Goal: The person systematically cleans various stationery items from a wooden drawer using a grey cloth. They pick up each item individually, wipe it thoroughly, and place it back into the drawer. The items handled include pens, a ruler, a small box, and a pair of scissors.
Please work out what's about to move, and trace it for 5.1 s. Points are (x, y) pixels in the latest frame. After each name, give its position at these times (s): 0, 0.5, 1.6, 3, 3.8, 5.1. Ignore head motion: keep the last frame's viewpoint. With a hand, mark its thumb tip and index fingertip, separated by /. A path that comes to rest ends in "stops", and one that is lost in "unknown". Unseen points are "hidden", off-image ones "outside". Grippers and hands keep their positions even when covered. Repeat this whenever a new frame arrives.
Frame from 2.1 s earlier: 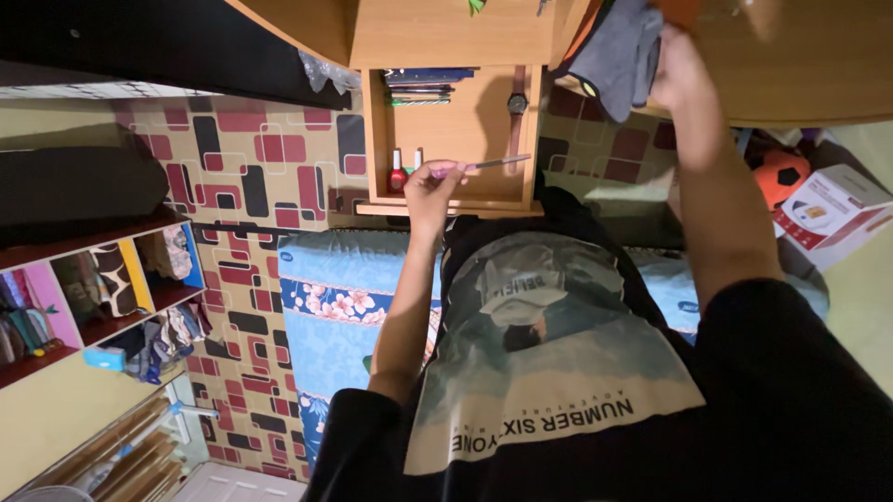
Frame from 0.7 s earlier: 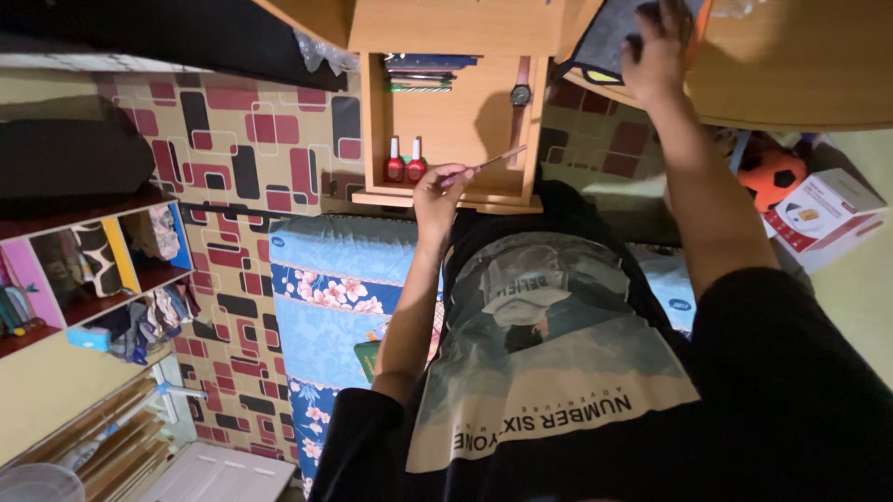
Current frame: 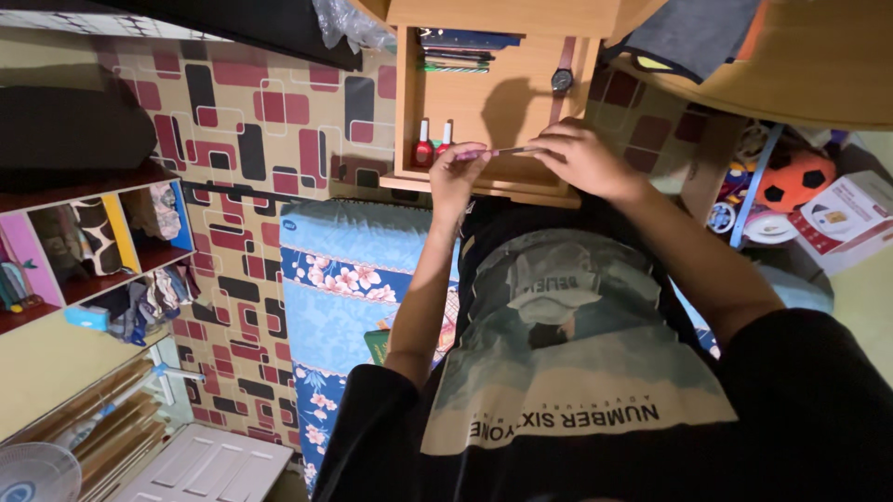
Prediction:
pink pen: (497, 152) (480, 112) (476, 84) hidden hidden (484, 47)
left hand: (487, 155)/(484, 146) (465, 138)/(450, 108) (483, 132)/(458, 88) (488, 69)/(478, 37) (482, 30)/(478, 14) (524, 84)/(527, 64)
right hand: (538, 157)/(532, 145) (516, 121)/(511, 117) (504, 87)/(506, 86) (533, 35)/(539, 30) outside (536, 74)/(536, 68)

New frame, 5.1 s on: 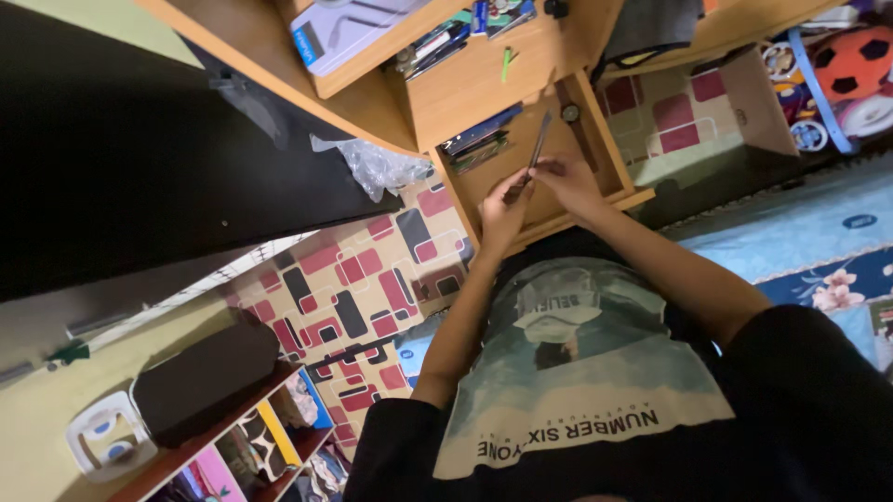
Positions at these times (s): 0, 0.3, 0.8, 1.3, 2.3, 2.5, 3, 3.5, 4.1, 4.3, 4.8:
grey cloth: (650, 28) (650, 28) (650, 28) (663, 23) (658, 33) (664, 43) (691, 126) (653, 173) (642, 166) (628, 180) (663, 140)
black pen: (537, 146) (549, 147) (564, 167) (582, 148) (591, 148) (590, 144) (633, 117) (614, 132) (602, 152) (604, 141) (607, 165)
left hand: (531, 186)/(525, 170) (543, 189)/(541, 178) (564, 192)/(554, 180) (582, 180)/(573, 167) (582, 185)/(578, 167) (589, 176)/(581, 163) (628, 157)/(613, 140) (602, 183)/(597, 159) (589, 187)/(579, 169) (591, 183)/(586, 166) (606, 184)/(595, 164)
right hand: (536, 173)/(534, 167) (560, 173)/(555, 166) (656, 90)/(657, 88) (643, 52)/(660, 50) (656, 54)/(666, 51) (651, 65)/(654, 66) (678, 124)/(645, 116) (618, 159)/(608, 146) (620, 142)/(613, 134) (603, 163)/(596, 152) (634, 122)/(629, 119)

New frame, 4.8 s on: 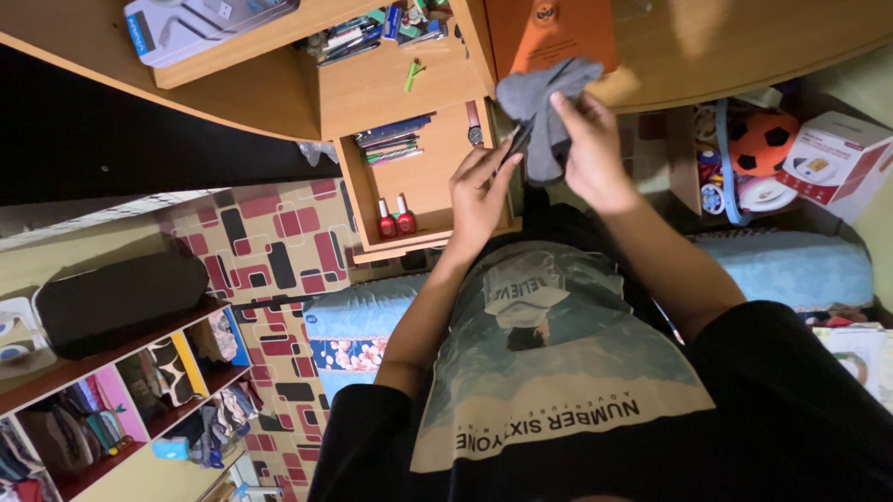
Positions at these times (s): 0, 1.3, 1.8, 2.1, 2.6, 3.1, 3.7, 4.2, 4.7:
grey cloth: (544, 109) (575, 87) (570, 58) (564, 55) (539, 49) (481, 72) stops
black pen: (519, 139) (503, 152) (479, 191) (470, 192) (466, 191) (420, 206) (380, 185) (370, 178) (373, 177)
left hand: (515, 159)/(508, 136) (493, 176)/(487, 158) (470, 208)/(462, 193) (462, 205)/(453, 191) (449, 204)/(444, 192) (400, 218)/(397, 207) (355, 225)/(352, 206) (374, 224)/(365, 199) (378, 217)/(369, 195)
right hand: (556, 99)/(552, 95) (596, 63)/(586, 60) (604, 16)/(595, 13) (598, 36)/(604, 5) (538, 68)/(532, 55) (429, 204)/(418, 195) (398, 192)/(387, 185) (383, 179)/(373, 176) (386, 175)/(377, 170)

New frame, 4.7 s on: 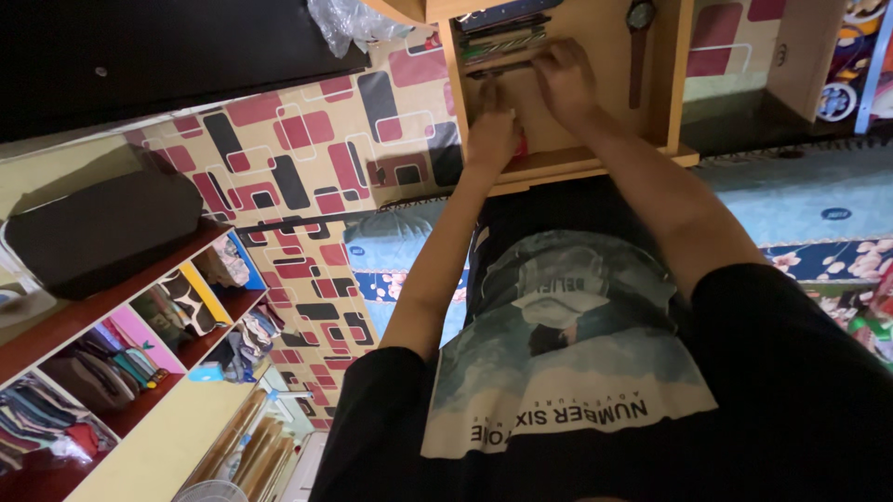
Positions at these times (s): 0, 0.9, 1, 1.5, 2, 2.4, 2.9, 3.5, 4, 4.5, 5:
black pen: (502, 68) (495, 41) stops
small blue and white box: hidden hidden hidden hidden hidden hidden outside (653, 37) (673, 41) (671, 46) (685, 41)
left hand: (516, 122)/(503, 93) (510, 116)/(504, 94) (508, 113)/(504, 85) (518, 39)/(508, 9) (518, 47)/(518, 17) (510, 45)/(511, 22) (548, 61)/outside (623, 75)/(647, 3) (647, 75)/(652, 18) (658, 76)/(650, 24) (672, 70)/(668, 15)
right hand: (544, 65)/(536, 58) (553, 66)/(555, 49) (557, 68)/(561, 56) outside outside outside (564, 16)/outside (640, 73)/outside outside outside outside

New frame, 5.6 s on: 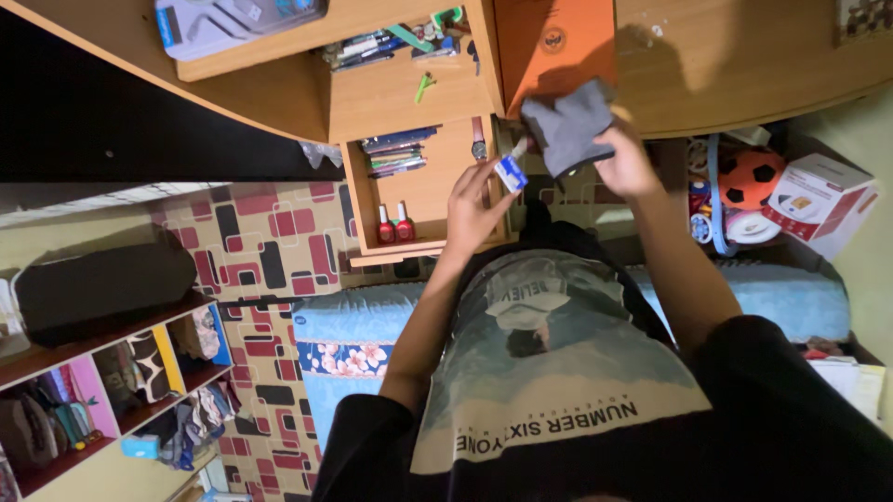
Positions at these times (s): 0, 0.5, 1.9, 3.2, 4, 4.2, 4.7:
grey cloth: (569, 128) (551, 173) (554, 180) (600, 79) (558, 72) (558, 76) (534, 92)
small blue and white box: (511, 173) (544, 173) hidden (505, 213) (486, 214) (487, 215) (477, 211)
left hand: (515, 192)/(498, 159) (540, 199)/(538, 159) (532, 216)/(528, 175) (509, 230)/(493, 197) (494, 232)/(473, 202) (493, 233)/(472, 204) (482, 230)/(463, 199)
right hand: (600, 137)/(584, 107) (578, 179)/(562, 160) (540, 188)/(537, 164) (589, 82)/(597, 70) (554, 102)/(554, 91) (579, 61)/(585, 51) (587, 92)/(584, 79)

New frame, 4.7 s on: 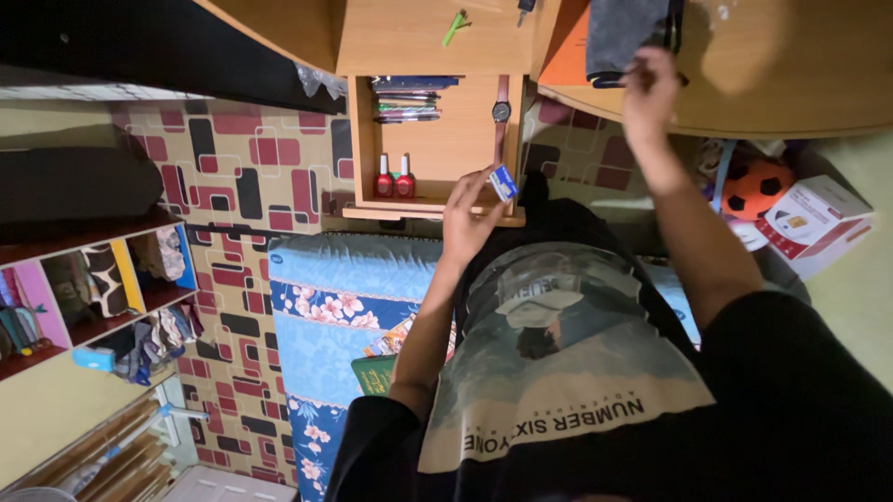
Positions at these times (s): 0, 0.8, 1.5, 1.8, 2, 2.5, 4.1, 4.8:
small blue and white box: (502, 183) (477, 186) (471, 167) (460, 174) (458, 174) (460, 177) (469, 170) (469, 170)
left hand: (504, 204)/(491, 167) (477, 205)/(464, 170) (429, 198)/(423, 173) (424, 194)/(421, 174) (424, 192)/(421, 173) (426, 192)/(422, 172) (412, 145)/(413, 124) (413, 123)/(410, 104)
right hand: (634, 69)/(636, 53) (482, 191)/(476, 180) (473, 171)/(470, 154) (463, 178)/(460, 164) stops

